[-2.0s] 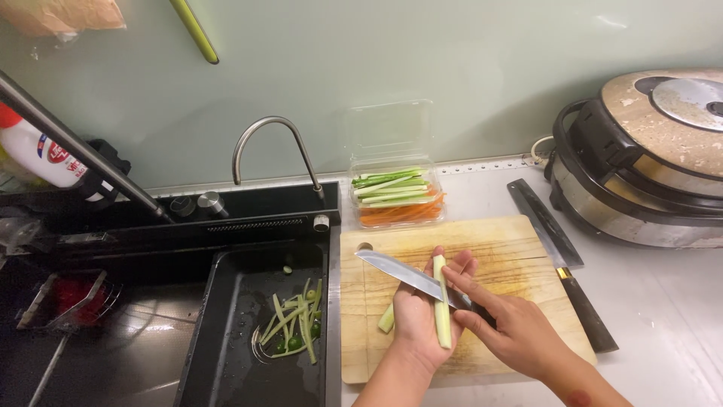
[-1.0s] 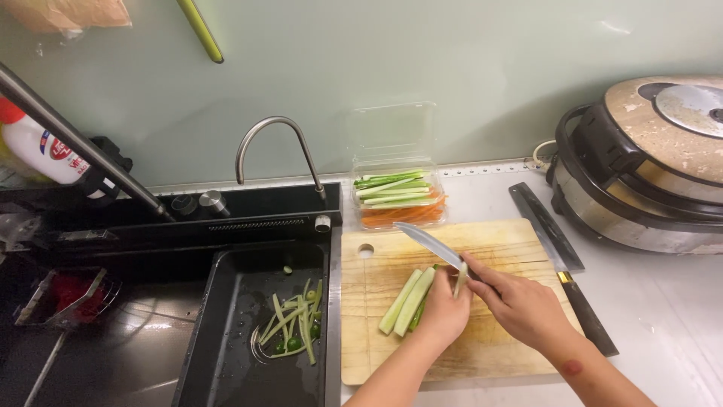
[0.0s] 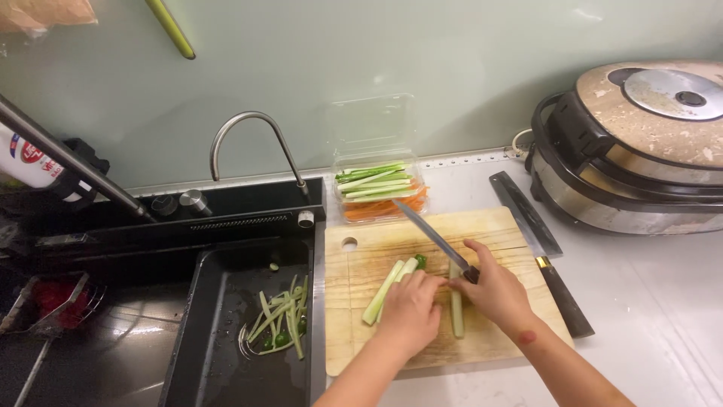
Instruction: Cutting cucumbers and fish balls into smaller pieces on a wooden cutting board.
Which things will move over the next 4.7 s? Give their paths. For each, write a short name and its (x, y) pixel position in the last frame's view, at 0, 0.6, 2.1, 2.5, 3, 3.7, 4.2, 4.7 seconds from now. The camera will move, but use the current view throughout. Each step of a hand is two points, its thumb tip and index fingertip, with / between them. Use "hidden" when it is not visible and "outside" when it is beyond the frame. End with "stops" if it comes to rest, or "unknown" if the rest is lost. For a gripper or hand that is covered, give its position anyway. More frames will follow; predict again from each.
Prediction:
kitchen knife with dark handle: (450, 251) (496, 285) (490, 294) (521, 333) (497, 304) (570, 368) (489, 286) (477, 281)
cucumber quarter: (456, 301) (458, 288) (463, 283) (472, 295) (461, 279) stops
left hand: (436, 308)/(442, 284) (454, 275)/(448, 278) (448, 265)/(449, 268) (453, 267)/(451, 269) (449, 265)/(450, 272) (447, 263)/(445, 266) stops
right hand: (449, 285)/(470, 243) (495, 298)/(495, 266) (514, 313)/(488, 276) (538, 351)/(507, 305) (522, 329)/(492, 284) (579, 361)/(541, 312) (500, 303)/(484, 266) (495, 304)/(478, 266)

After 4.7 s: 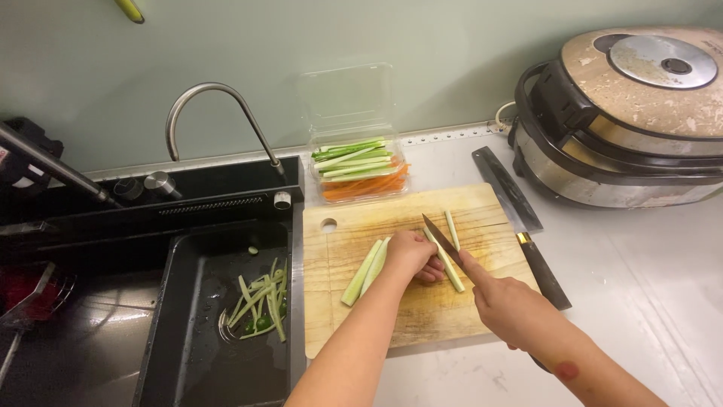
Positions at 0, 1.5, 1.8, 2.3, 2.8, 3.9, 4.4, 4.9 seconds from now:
kitchen knife with dark handle: (463, 266) (551, 350) (525, 319) (488, 296) (495, 285) (445, 262) (450, 267) (454, 274)
cucumber quarter: hidden hidden hidden (395, 244) (427, 265) (434, 267) (441, 274) (441, 275)
left hand: (433, 245)/(432, 250) (432, 243)/(432, 248) (427, 220)/(429, 223) (382, 262)/(380, 248) (423, 257)/(425, 253) (428, 255)/(412, 242) (426, 256)/(416, 248) (432, 265)/(431, 270)
right hand: (482, 289)/(465, 250) (611, 363)/(570, 321) (535, 334)/(516, 290) (503, 311)/(481, 271) (501, 300)/(488, 259) (464, 284)/(446, 248) (480, 295)/(452, 253) (485, 300)/(453, 255)

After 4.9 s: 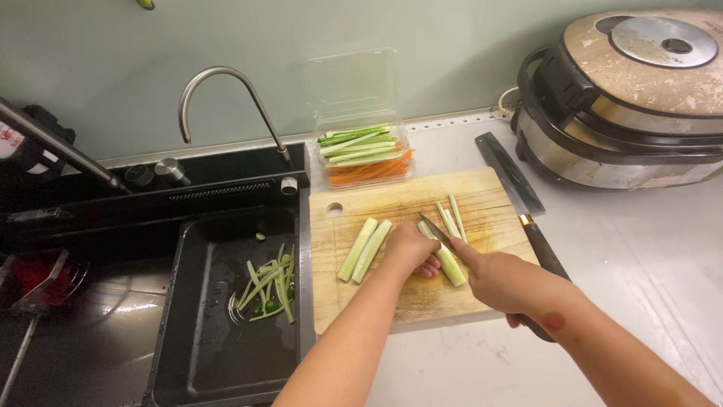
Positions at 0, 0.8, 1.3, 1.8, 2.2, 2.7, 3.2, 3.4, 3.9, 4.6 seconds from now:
kitchen knife with dark handle: (456, 251) (539, 340) (473, 264) (456, 251) (450, 247) (489, 289) (540, 327) (550, 314) (537, 272) (495, 271)
cucumber quarter: (444, 256) (436, 253) (441, 252) (440, 254) (441, 256) (439, 252) (436, 253) (439, 255) (449, 265) (431, 270)
left hand: (435, 246)/(435, 251) (430, 242)/(428, 249) (430, 240)/(431, 250) (429, 242)/(429, 249) (428, 242)/(427, 247) (428, 241)/(427, 245) (426, 240)/(422, 243) (427, 240)/(423, 236) (450, 262)/(448, 258) (436, 248)/(422, 251)
right hand: (486, 274)/(456, 234) (562, 352)/(525, 308) (484, 279)/(467, 244) (468, 269)/(453, 234) (475, 266)/(450, 231) (510, 302)/(476, 262) (560, 339)/(517, 301) (560, 327)/(528, 289) (540, 285)/(525, 247) (497, 283)/(486, 243)

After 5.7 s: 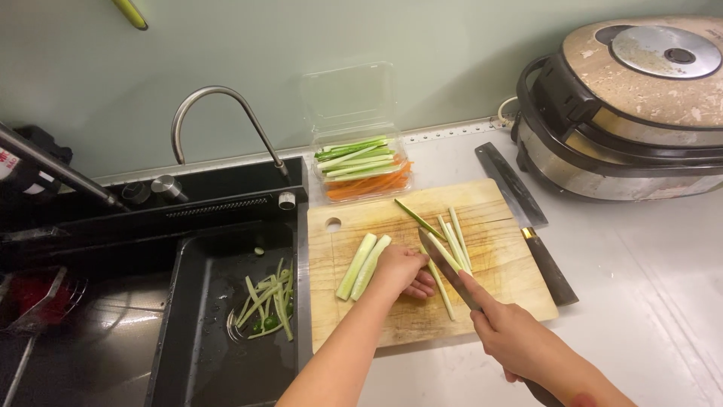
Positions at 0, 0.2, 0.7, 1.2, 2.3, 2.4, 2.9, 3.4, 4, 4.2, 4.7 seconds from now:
kitchen knife with dark handle: (468, 297) (454, 281) (451, 279) (483, 310) (537, 314) (531, 304) (477, 280) (467, 275) (444, 283) (437, 276) (431, 272)
cucumber quarter: (439, 285) (443, 285) (442, 286) (447, 292) (445, 281) (436, 256) stops
cucumber quarter: (369, 267) (369, 267) (369, 267) (369, 267) (369, 267) (369, 267) (396, 270) (422, 273) stops
left hand: (424, 256)/(425, 264) (427, 253)/(425, 264) (422, 256)/(423, 262) (426, 257)/(426, 262) (434, 253)/(419, 250) (437, 253)/(429, 253) (383, 258)/(387, 248) (407, 253)/(397, 243) (413, 257)/(407, 256) (414, 256)/(409, 259) (414, 256)/(411, 262)
right hand: (474, 315)/(463, 272) (472, 313)/(456, 269) (474, 307)/(454, 265) (505, 327)/(476, 284) (551, 334)/(522, 291) (538, 321)/(517, 275) (480, 297)/(472, 261) (468, 292)/(462, 252) (451, 304)/(442, 263) (452, 303)/(440, 262) (453, 300)/(437, 256)

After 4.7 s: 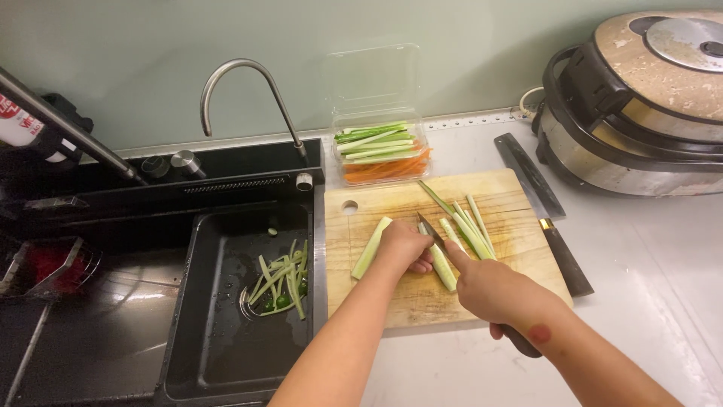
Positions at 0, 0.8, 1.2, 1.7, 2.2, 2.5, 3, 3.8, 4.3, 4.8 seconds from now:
kitchen knife with dark handle: (450, 256) (509, 333) (535, 325) (457, 275) (466, 271) (482, 270) (422, 218) (418, 201) (457, 215) (451, 266)
green-skinned cucumber strip: hidden (409, 206) (409, 206) (409, 206) (409, 206) (409, 206) (410, 209) (413, 204) (440, 212) (440, 212)
right hand: (472, 283)/(455, 241) (553, 350)/(518, 298) (553, 347)/(523, 299) (468, 293)/(453, 250) (466, 291)/(455, 253) (490, 288)/(484, 246) (422, 233)/(422, 185) (426, 228)/(424, 181) (455, 234)/(461, 195) (465, 291)/(454, 248)

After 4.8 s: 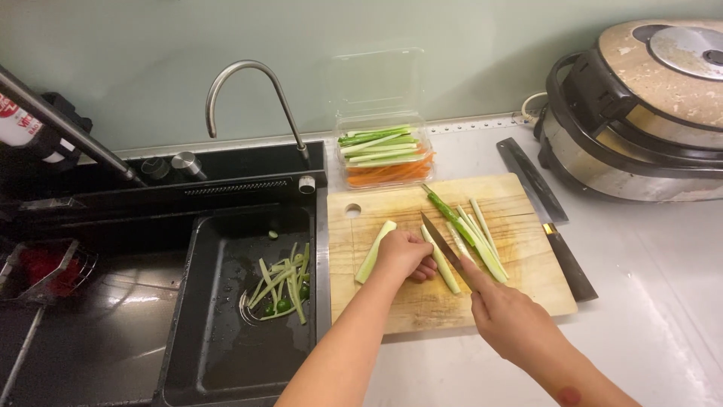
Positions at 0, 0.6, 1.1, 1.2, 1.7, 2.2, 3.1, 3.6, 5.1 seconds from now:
kitchen knife with dark handle: (461, 271) (449, 259) (462, 275) (467, 279) (506, 328) (571, 313) (472, 276) (454, 269) (526, 325)
cucumber quarter: (442, 261) (444, 266) (444, 263) (444, 263) (442, 256) (459, 246) stops
cucumber quarter: (374, 252) (374, 252) (374, 252) (374, 252) (374, 252) (374, 252) (423, 264) stops
left hand: (430, 246)/(428, 252) (429, 247)/(431, 254) (429, 245)/(430, 252) (429, 244)/(430, 250) (430, 243)/(431, 249) (443, 234)/(450, 244) (414, 251)/(410, 252) (418, 249)/(418, 253) (420, 245)/(417, 253)
right hand: (476, 297)/(464, 254) (470, 288)/(457, 247) (489, 302)/(465, 260) (493, 306)/(465, 262) (535, 349)/(501, 302) (597, 342)/(565, 296) (477, 295)/(464, 256) (462, 289)/(451, 252) (529, 331)/(501, 289)

